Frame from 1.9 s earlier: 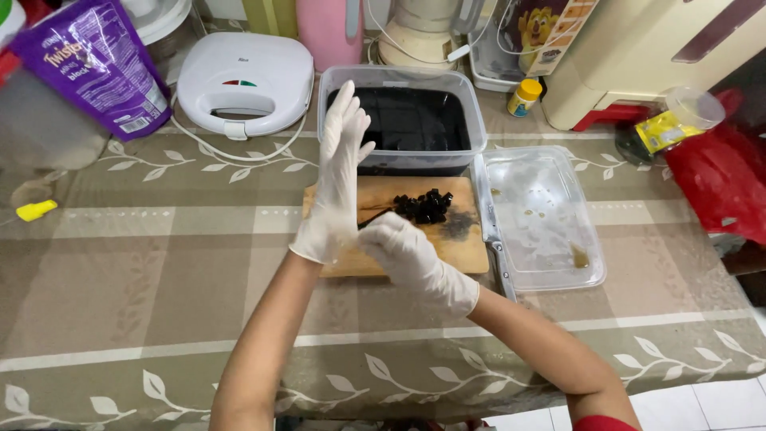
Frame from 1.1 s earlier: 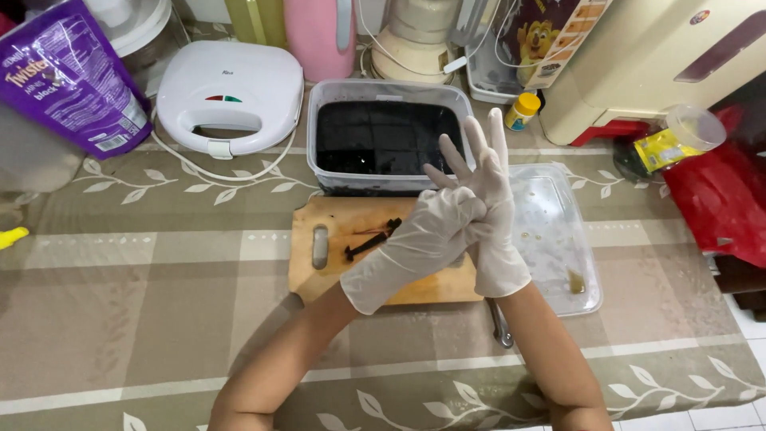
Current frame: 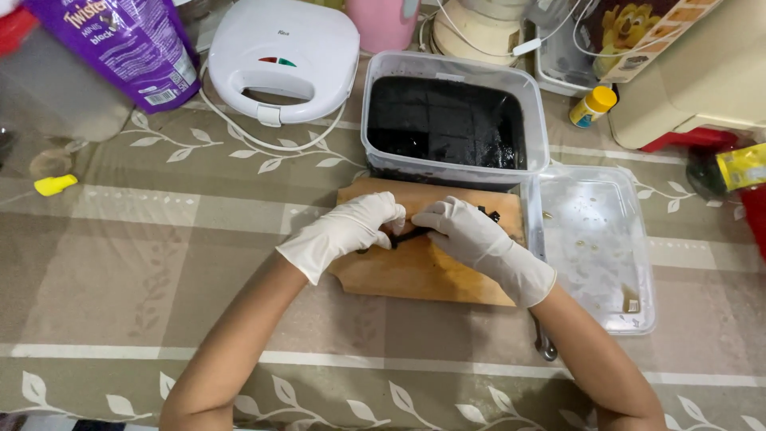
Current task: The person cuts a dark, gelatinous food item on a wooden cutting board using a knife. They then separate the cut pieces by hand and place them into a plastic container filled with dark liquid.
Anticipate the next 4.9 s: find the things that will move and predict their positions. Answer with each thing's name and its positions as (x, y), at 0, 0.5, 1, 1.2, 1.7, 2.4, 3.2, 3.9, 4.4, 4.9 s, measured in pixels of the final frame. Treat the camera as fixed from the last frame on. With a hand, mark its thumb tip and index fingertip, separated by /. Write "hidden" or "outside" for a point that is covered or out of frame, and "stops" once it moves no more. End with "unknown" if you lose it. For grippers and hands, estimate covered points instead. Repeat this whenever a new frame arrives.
left hand: (395, 249)/(399, 230) (395, 244)/(393, 236) (396, 228)/(397, 216) (402, 176)/(405, 165) (408, 155)/(411, 142) (394, 253)/(395, 234) (397, 245)/(394, 232) (397, 211)/(400, 202) (395, 146)/(400, 133) (408, 202)/(411, 186)
right hand: (430, 234)/(411, 223) (428, 232)/(425, 222) (431, 235)/(425, 224) (433, 234)/(425, 224) (432, 236)/(424, 221) (430, 158)/(422, 146) (424, 238)/(413, 230) (435, 232)/(435, 221) (441, 191)/(438, 176) (421, 148)/(414, 134)

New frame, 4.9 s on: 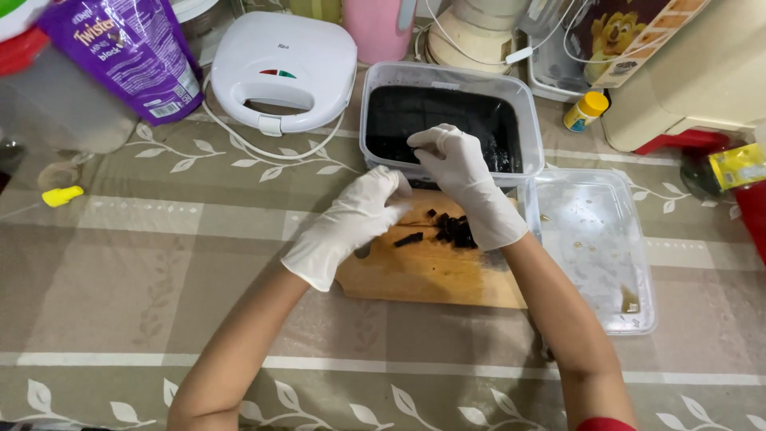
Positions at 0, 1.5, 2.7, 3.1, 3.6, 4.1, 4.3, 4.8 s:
left hand: (408, 206)/(410, 191) (400, 225)/(395, 219) (400, 235)/(395, 224) (398, 243)/(395, 225) (409, 253)/(402, 235) (409, 248)/(401, 234) stops
right hand: (419, 154)/(412, 141) (419, 240)/(416, 229) (423, 157)/(412, 146) (422, 172)/(410, 165) (418, 247)/(407, 236) (416, 246)/(417, 238) (419, 238)/(423, 229) (427, 167)/(417, 153)

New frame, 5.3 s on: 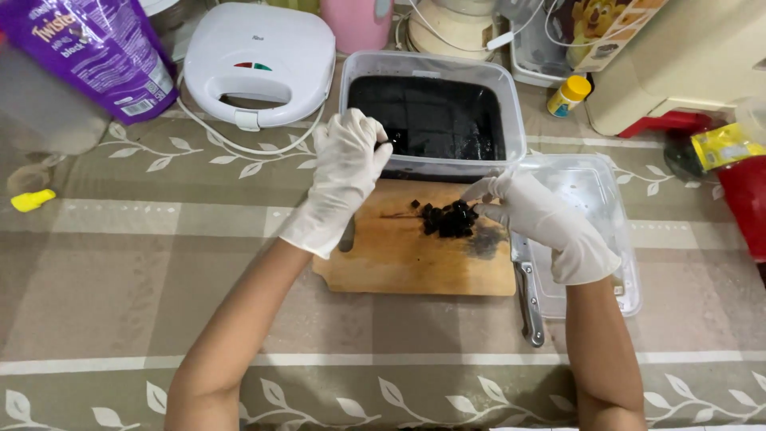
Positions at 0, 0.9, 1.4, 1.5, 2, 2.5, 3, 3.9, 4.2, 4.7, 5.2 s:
left hand: (389, 151)/(379, 141) (419, 211)/(417, 199) (417, 212)/(416, 202) (418, 210)/(417, 199) (382, 144)/(387, 136) (377, 134)/(384, 126) (377, 134)/(382, 124) (425, 207)/(423, 204) (423, 214)/(421, 206) stops
right hand: (477, 213)/(469, 196) (455, 206)/(437, 197) (443, 210)/(441, 202) (445, 207)/(442, 202) (450, 193)/(442, 181) (416, 135)/(404, 119) (394, 131)/(384, 118) (477, 203)/(447, 186) (482, 182)/(477, 171) (487, 197)/(477, 184) (498, 188)/(494, 180)

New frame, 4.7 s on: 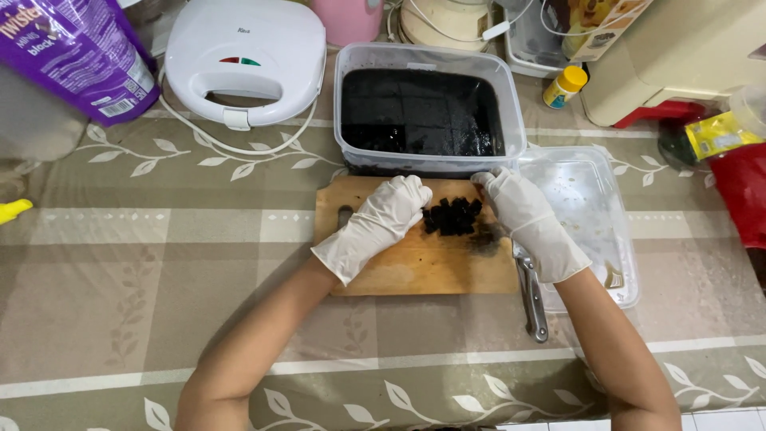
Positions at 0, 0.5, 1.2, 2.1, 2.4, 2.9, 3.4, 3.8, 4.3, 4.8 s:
left hand: (423, 216)/(416, 203) (419, 217)/(416, 203) (375, 146)/(376, 134) (417, 207)/(412, 194) (419, 218)/(415, 208) (429, 220)/(426, 209) (422, 221)/(420, 207) (408, 181)/(406, 166) (373, 140)/(370, 129) (403, 165)/(392, 155)
right hand: (486, 196)/(476, 183) (497, 186)/(492, 178) (486, 198)/(481, 190) (407, 146)/(390, 130) (460, 175)/(452, 168) (467, 226)/(461, 207) (468, 218)/(464, 206) (474, 202)/(476, 190) (416, 148)/(406, 133) (428, 144)/(417, 134)

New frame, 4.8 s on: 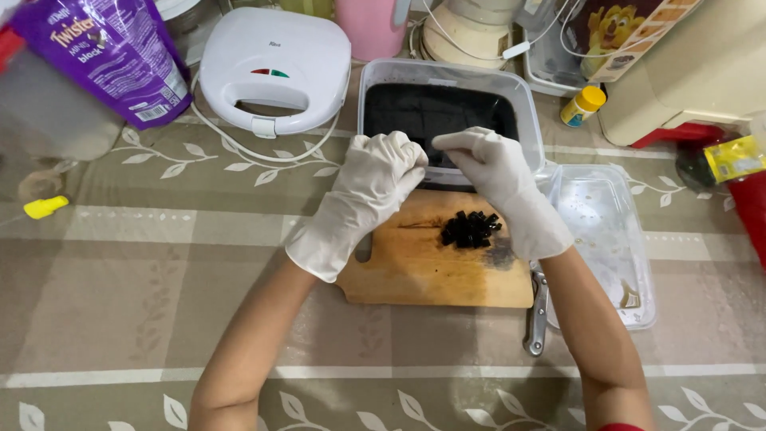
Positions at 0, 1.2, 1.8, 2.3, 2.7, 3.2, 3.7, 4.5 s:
left hand: (424, 176)/(414, 166) (441, 238)/(442, 225) (400, 161)/(397, 148) (403, 171)/(397, 159) (428, 210)/(419, 201) (449, 250)/(444, 233) (445, 238)/(438, 225) (401, 164)/(396, 154)
right hand: (450, 157)/(439, 147) (467, 237)/(462, 225) (471, 230)/(473, 222) (430, 164)/(420, 150) (453, 179)/(440, 163) (472, 250)/(465, 237) (467, 251)/(465, 242) (475, 247)/(473, 237)

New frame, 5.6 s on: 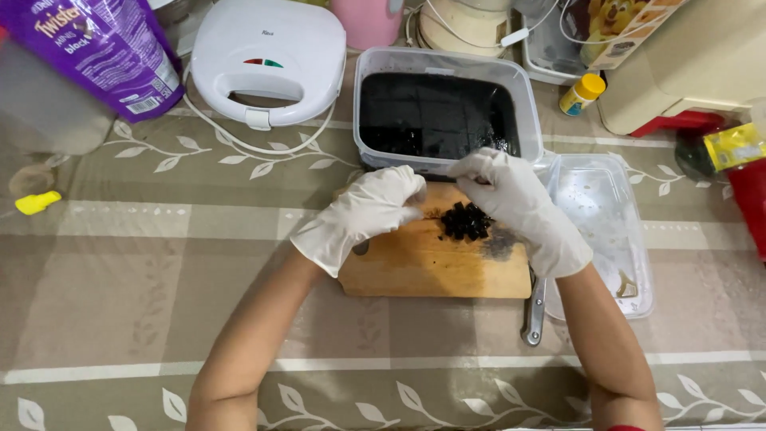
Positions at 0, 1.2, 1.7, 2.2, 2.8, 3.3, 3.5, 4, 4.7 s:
left hand: (425, 212)/(419, 199) (435, 213)/(434, 214) (419, 185)/(422, 179) (388, 147)/(387, 138) (411, 174)/(401, 167) (447, 228)/(442, 213) (450, 231)/(445, 218) (444, 227)/(439, 216) (404, 155)/(401, 142)
right hand: (458, 180)/(450, 175) (465, 238)/(467, 227) (470, 236)/(471, 225) (472, 223)/(476, 212) (419, 152)/(408, 128) (465, 220)/(465, 206) (458, 231)/(465, 213) (463, 230)/(470, 219) (466, 226)/(474, 215)

